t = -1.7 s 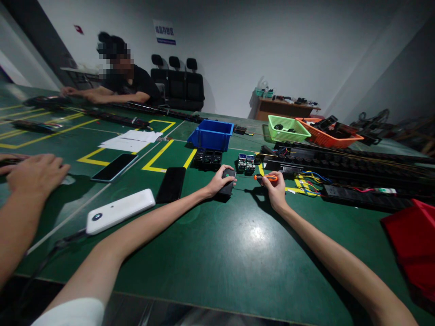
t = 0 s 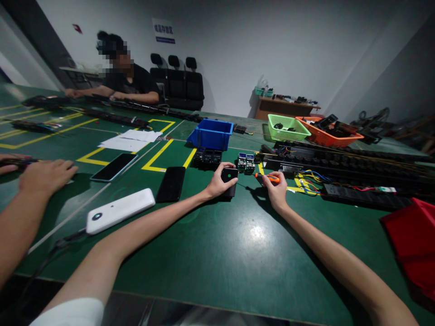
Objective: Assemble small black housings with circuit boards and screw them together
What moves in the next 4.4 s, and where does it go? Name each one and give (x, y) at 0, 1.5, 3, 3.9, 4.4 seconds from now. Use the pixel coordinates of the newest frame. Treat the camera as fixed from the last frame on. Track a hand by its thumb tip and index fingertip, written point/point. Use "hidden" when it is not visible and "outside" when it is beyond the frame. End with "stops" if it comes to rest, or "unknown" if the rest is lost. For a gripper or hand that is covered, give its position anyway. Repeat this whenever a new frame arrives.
left hand: (238, 180)/(234, 167) (241, 184)/(235, 170) (229, 171)/(229, 161) stops
right hand: (264, 177)/(270, 176) (261, 178)/(263, 177) (257, 181)/(257, 177) (257, 180)/(255, 183) (257, 181)/(256, 183)

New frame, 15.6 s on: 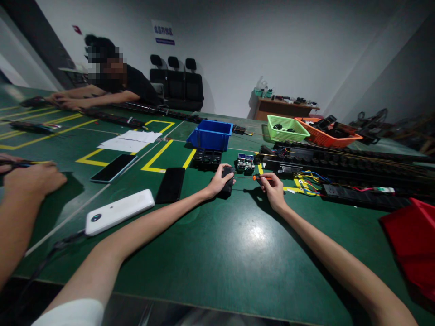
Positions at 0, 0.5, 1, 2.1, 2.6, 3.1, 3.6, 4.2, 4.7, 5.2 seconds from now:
right hand: (262, 178)/(261, 177) (262, 178)/(258, 177) (263, 179)/(270, 169) (265, 177)/(268, 173) (264, 177)/(263, 177) (264, 177)/(264, 176) (264, 177)/(264, 177) (264, 177)/(264, 179) (263, 178)/(267, 173) (264, 177)/(264, 179)

